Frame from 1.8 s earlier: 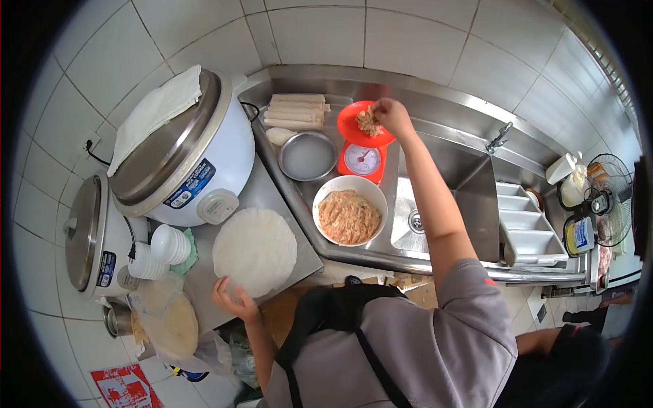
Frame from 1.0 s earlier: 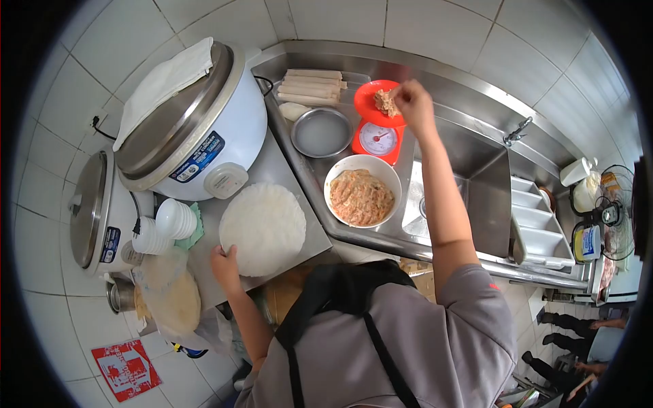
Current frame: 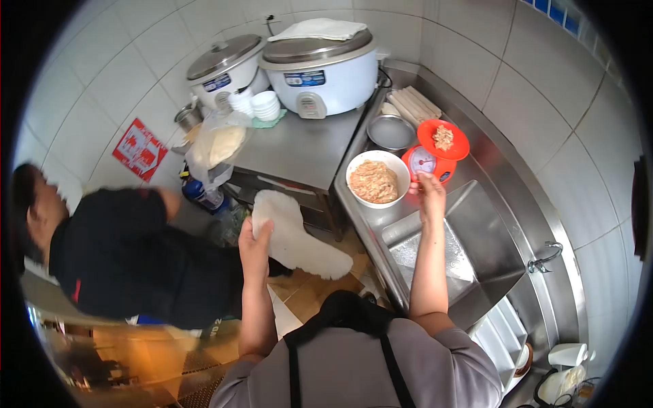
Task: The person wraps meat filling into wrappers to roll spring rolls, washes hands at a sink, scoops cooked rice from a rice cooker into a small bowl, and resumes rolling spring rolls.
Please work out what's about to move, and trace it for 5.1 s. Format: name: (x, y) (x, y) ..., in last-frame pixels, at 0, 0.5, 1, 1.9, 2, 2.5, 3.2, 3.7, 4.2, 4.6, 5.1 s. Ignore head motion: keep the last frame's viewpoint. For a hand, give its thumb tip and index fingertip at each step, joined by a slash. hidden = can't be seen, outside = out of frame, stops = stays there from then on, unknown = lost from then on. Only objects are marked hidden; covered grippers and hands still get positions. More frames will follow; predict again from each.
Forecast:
round white spring roll wrapper: (293, 238) (234, 350) (226, 393) (238, 402) (235, 402) (234, 396) (235, 389) (234, 388) (234, 382) (234, 379) (244, 373)
left hand: (270, 221)/(268, 217) (212, 357)/(206, 347) (199, 394)/(197, 386) (212, 403)/(210, 392) (209, 405)/(208, 393) (208, 397)/(208, 384) (210, 388)/(210, 375) (210, 387)/(209, 375) (210, 383)/(210, 369) (211, 379)/(210, 366) (228, 368)/(224, 356)
right hand: (422, 175)/(418, 172) (444, 236)/(438, 228) (493, 256)/(487, 243) (515, 283)/(513, 272) (514, 286)/(509, 277) (519, 300)/(515, 289) (533, 313)/(531, 304) (533, 311)/(529, 302) (531, 312)/(528, 303) (532, 314)/(530, 305) (524, 309)/(524, 293)

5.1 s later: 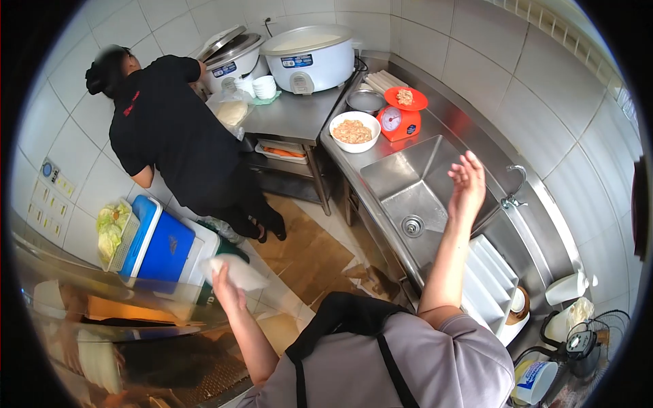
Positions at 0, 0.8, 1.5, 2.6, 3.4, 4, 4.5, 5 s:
round white spring roll wrapper: (239, 272) (389, 198) (427, 160) (418, 132) (421, 134) (412, 130) (403, 136) (391, 148)
left hand: (224, 264)/(222, 258) (348, 179)/(350, 176) (399, 133)/(401, 131) (394, 113)/(399, 111) (396, 113)/(402, 113) (388, 104)/(392, 99) (375, 107)/(379, 103) (350, 123)/(351, 121)
right hand: (470, 162)/(467, 154) (432, 191)/(428, 185) (460, 175)/(459, 173) (444, 145)/(453, 143) (444, 146)/(453, 145) (443, 153)/(447, 151) (441, 157)/(442, 156) (438, 167)/(440, 165)

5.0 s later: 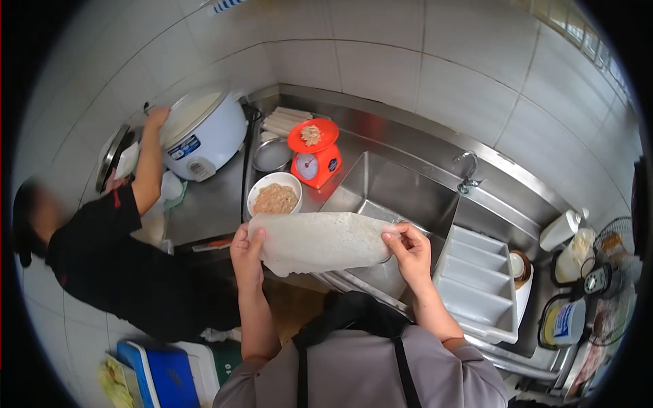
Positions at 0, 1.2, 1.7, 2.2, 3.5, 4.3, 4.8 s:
round white spring roll wrapper: (321, 242) (315, 244) (298, 237) (285, 234) (293, 237) (290, 239) (269, 262)
left hand: (261, 230)/(260, 225) (240, 214)/(246, 206) (236, 211)/(242, 203) (234, 217)/(238, 212) (242, 221)/(248, 218) (240, 225)/(244, 220) (217, 260)/(219, 259)
right hand: (385, 235)/(387, 233) (372, 246)/(372, 240) (353, 240)/(354, 235) (349, 236)/(349, 233) (351, 230)/(351, 228) (351, 234)/(352, 232) (324, 242)/(324, 238)

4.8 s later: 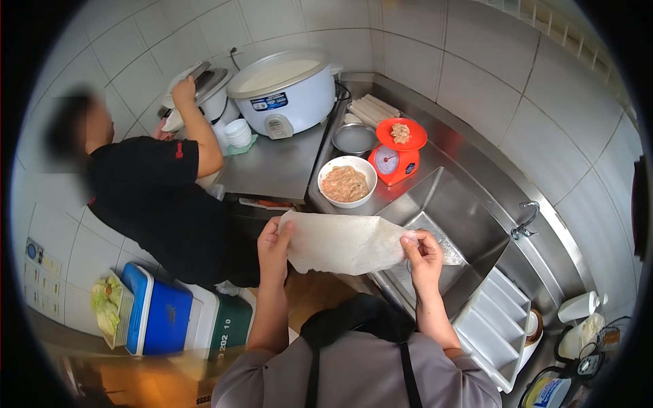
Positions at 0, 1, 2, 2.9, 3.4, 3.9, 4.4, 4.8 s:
round white spring roll wrapper: (345, 243) (350, 254) (366, 213) (380, 215) (339, 232) (276, 253) (281, 168) (285, 174)
left hand: (290, 223)/(292, 224) (298, 242)/(300, 241) (328, 179)/(335, 178) (332, 177)/(337, 174) (282, 213)/(285, 210) (252, 214)/(256, 212) (249, 131)/(252, 128) (284, 143)/(277, 131)
right hand: (403, 241)/(405, 238) (411, 251)/(411, 251) (434, 232)/(438, 231) (433, 225)/(438, 225) (399, 213)/(404, 208) (340, 224)/(340, 217) (389, 195)/(386, 188) (471, 200)/(476, 197)

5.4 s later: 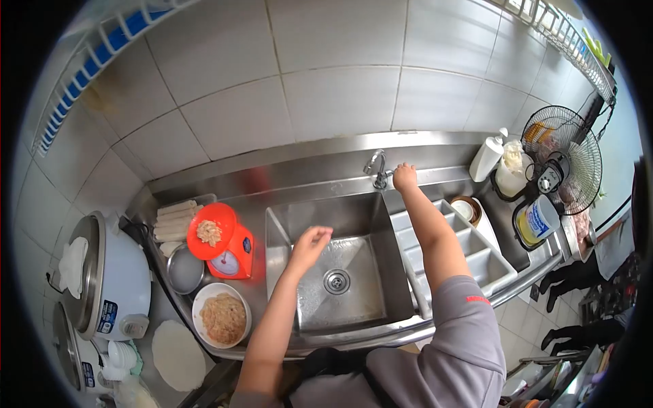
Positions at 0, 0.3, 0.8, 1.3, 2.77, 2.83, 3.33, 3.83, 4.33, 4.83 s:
left hand: (329, 237)/(331, 231) (345, 191)/(356, 193) (349, 195)/(354, 198) (348, 193)/(356, 192) (342, 217)/(354, 217) (342, 222)/(350, 224) (342, 248)/(341, 246) outside outside unknown
right hand: (398, 175)/(397, 174) (356, 188)/(349, 186) (353, 201)/(347, 207) (349, 198)/(347, 198) (341, 222)/(342, 221) (339, 229)/(341, 228) (342, 239)/(335, 238) (310, 273)/(309, 258) outside outside

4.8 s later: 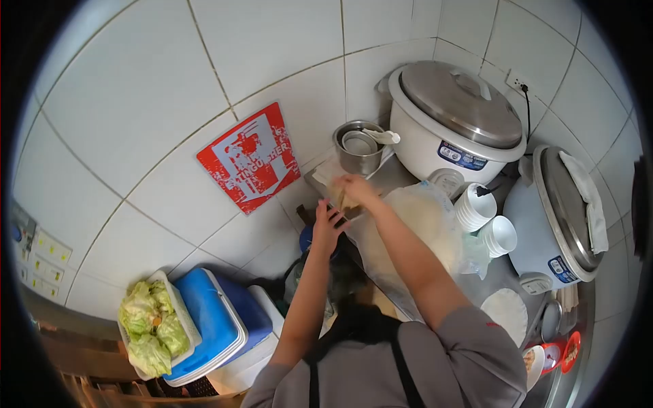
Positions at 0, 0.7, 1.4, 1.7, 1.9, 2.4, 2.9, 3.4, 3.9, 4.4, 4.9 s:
steel rice cooker lid: (461, 102) (460, 101) (571, 146) (576, 187) (570, 183) (576, 179) stops
tan cloth: (345, 196) (368, 194) (369, 187) (359, 191) stops
small metal bowl: (357, 143) (357, 143) (357, 143) (357, 143) (357, 143) (360, 145) (357, 136) (349, 123) (348, 115) (342, 119) (348, 104)
white rice paddle: (380, 136) (380, 136) (380, 136) (380, 136) (380, 136) (374, 127) (369, 119) (364, 106) (371, 104) (347, 93) (446, 56)
left hand: (322, 204)/(332, 202) (370, 196)/(367, 192) (375, 189)/(370, 179) (377, 215)/(377, 205) (424, 244)/(431, 228) (344, 134)/(343, 134) (349, 129)/(343, 123) (349, 118)/(333, 114) (363, 128)/(341, 109) (337, 117)/(337, 116) (343, 106)/(344, 102)
right hand: (338, 176)/(341, 184) (470, 82)/(475, 80) (593, 130)/(595, 127) (595, 172)/(597, 175) (593, 173)/(593, 166) (380, 124)/(379, 122) (382, 125)/(382, 126) (355, 132)/(361, 133) (367, 132)/(373, 135) (366, 121)/(359, 109) (461, 81)/(464, 75)

